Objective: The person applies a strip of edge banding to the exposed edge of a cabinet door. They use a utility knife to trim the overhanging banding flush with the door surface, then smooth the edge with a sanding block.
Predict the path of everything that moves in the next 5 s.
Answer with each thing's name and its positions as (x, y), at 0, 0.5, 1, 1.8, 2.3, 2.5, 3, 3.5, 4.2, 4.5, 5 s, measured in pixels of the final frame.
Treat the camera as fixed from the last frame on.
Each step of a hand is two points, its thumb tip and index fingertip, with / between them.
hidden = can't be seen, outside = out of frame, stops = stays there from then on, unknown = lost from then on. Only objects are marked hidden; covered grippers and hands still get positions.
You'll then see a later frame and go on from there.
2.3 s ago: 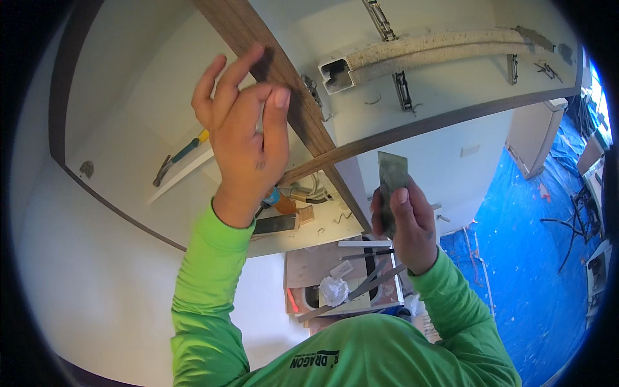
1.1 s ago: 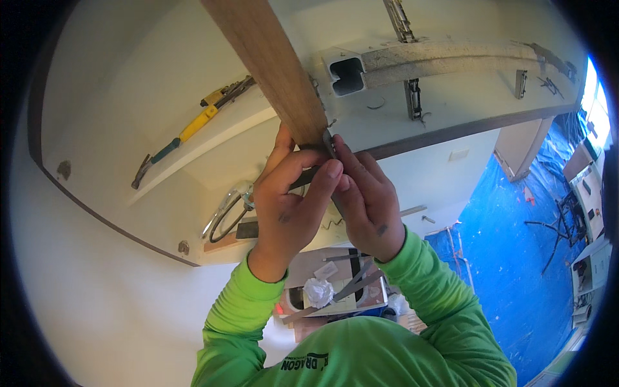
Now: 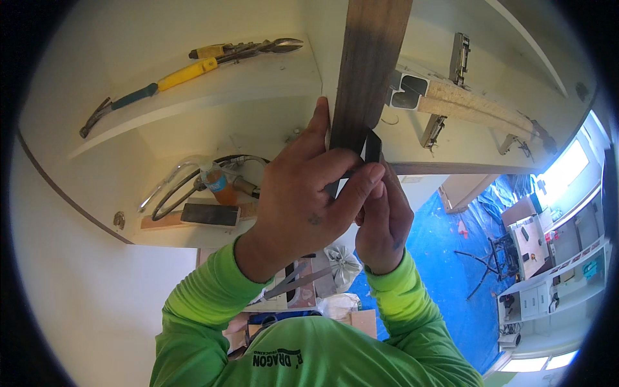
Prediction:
flat metal trimming blade: (372, 151) (372, 148) (373, 144) (357, 153) (356, 142) (351, 149) (351, 147) (349, 148) (350, 150) (349, 149) (352, 142)
left hand: (366, 168)/(358, 168) (365, 164)/(357, 168) (365, 159)/(354, 168) (355, 162)/(350, 165) (350, 157)/(345, 160) (346, 160)/(337, 164) (353, 157)/(343, 165) (348, 160)/(337, 165) (344, 160)/(335, 164) (345, 160)/(335, 163) (352, 153)/(340, 160)
right hand: (375, 181)/(362, 155) (380, 178)/(363, 156) (370, 177)/(370, 145) (357, 180)/(362, 145) (357, 171)/(366, 132) (352, 182)/(359, 143) (349, 182)/(358, 140) (350, 182)/(357, 143) (352, 184)/(360, 144) (352, 186)/(359, 147) (352, 175)/(359, 139)

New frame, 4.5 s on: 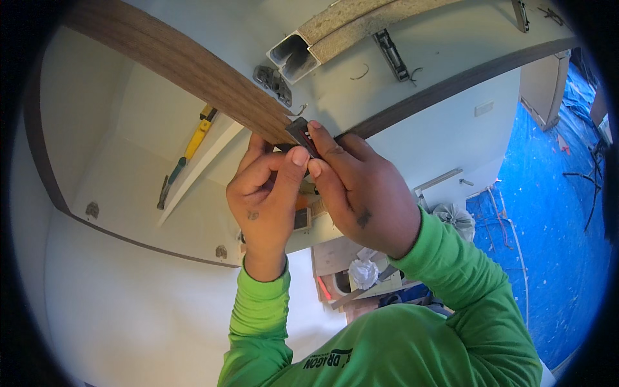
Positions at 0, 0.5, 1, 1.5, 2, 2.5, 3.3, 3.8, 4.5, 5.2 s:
flat metal trimming blade: (304, 138) (301, 131) (306, 136) (304, 132) (399, 183) (432, 215) (437, 232) (338, 144) (326, 121) (320, 114)
left hand: (300, 151)/(304, 155) (299, 144)/(304, 151) (303, 147)/(307, 154) (300, 144)/(302, 151) (260, 136)/(290, 125) (295, 116)/(290, 120) (288, 108)/(282, 106) (258, 128)/(206, 97) (287, 150)/(246, 118) (324, 179)/(264, 120)
right hand: (317, 172)/(320, 128) (312, 162)/(317, 120) (318, 168)/(319, 126) (316, 159)/(318, 123) (407, 200)/(392, 170) (438, 227)/(425, 204) (436, 239)/(424, 232) (347, 158)/(333, 130) (327, 141)/(321, 109) (316, 129)/(317, 107)

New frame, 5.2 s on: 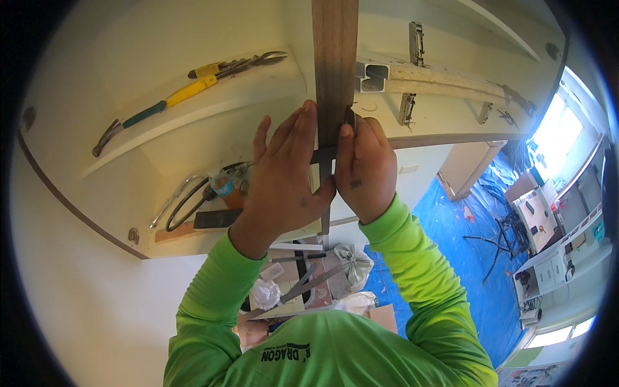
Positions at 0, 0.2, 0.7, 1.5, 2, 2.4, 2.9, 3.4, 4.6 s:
flat metal trimming blade: (351, 122) (350, 121) (353, 118) (350, 115) (351, 113) (351, 108) (349, 112) (352, 112) (353, 104)
left hand: (323, 173)/(309, 103) (326, 178)/(310, 100) (330, 177)/(313, 102) (329, 177)/(311, 104) (331, 177)/(309, 106) (336, 183)/(312, 107) (340, 198)/(320, 153) (344, 164)/(358, 152) (348, 150)/(364, 143)
right hand: (345, 131)/(347, 116) (344, 127)/(347, 117) (345, 124)/(350, 119) (343, 120)/(348, 120) (342, 117)/(346, 121) (342, 110)/(350, 120) (343, 123)/(350, 128) (344, 120)/(351, 120) (343, 113)/(351, 108)

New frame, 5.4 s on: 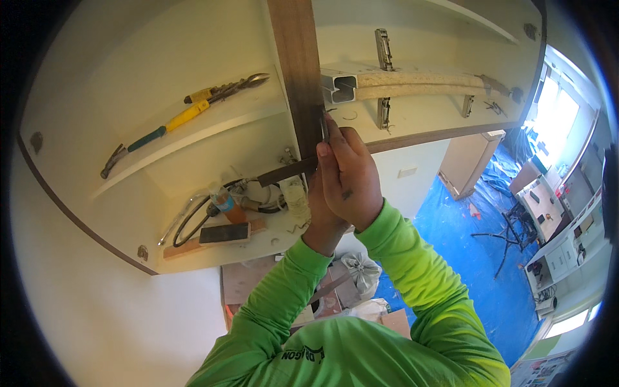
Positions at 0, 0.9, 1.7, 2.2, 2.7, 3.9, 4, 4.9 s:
flat metal trimming blade: (325, 130) (330, 118) (327, 115) (329, 107) (326, 113) (328, 101) (329, 101) (376, 283)
left hand: (364, 178)/(340, 149) (345, 157)/(356, 145) (338, 155)/(353, 141) (341, 152)/(355, 138) (335, 163)/(352, 146) (332, 158)/(351, 144) (330, 159)/(350, 144) (292, 98)/(314, 90)
right hand: (321, 151)/(327, 118) (327, 131)/(332, 124) (326, 126)/(329, 134) (324, 118)/(329, 118) (323, 132)/(326, 111) (320, 116)/(322, 106) (320, 115)/(322, 105) (373, 286)/(371, 287)

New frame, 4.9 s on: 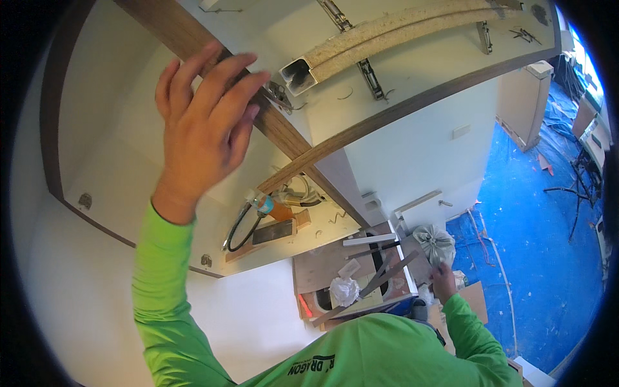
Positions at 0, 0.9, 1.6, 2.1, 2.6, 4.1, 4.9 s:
flat metal trimming blade: (436, 263) (456, 298) (417, 262) (335, 167) (310, 156) (302, 145) (300, 142)
left hand: (247, 110)/(259, 95) (257, 122)/(276, 120) (214, 40)/(226, 18) outside outside outside outside
right hand: (433, 267)/(431, 268) (454, 306)/(452, 308) (421, 267)/(413, 263) (344, 200)/(340, 158) (320, 185)/(318, 152) (313, 178)/(313, 145) (315, 172)/(312, 143)

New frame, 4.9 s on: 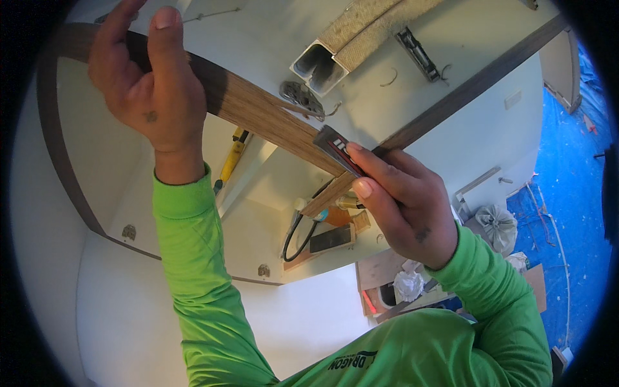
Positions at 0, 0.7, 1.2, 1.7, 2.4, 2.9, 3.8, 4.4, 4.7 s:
flat metal trimming blade: (341, 154) (337, 150) (338, 151) (328, 145) (323, 142) (439, 259) (532, 290) (531, 295) (539, 289)
left hand: (165, 8)/outside (169, 9)/outside (169, 12)/outside (171, 11)/outside (176, 10)/outside (198, 15)/outside (307, 143)/(310, 142) (399, 257)/(418, 249) (305, 140)/(211, 112)
right hand: (365, 191)/(356, 153) (362, 187)/(354, 148) (361, 189)/(353, 150) (356, 185)/(346, 146) (345, 183)/(338, 141) (450, 273)/(436, 252) (528, 294)/(527, 299) (527, 303)/(527, 306) (535, 298)/(533, 297)

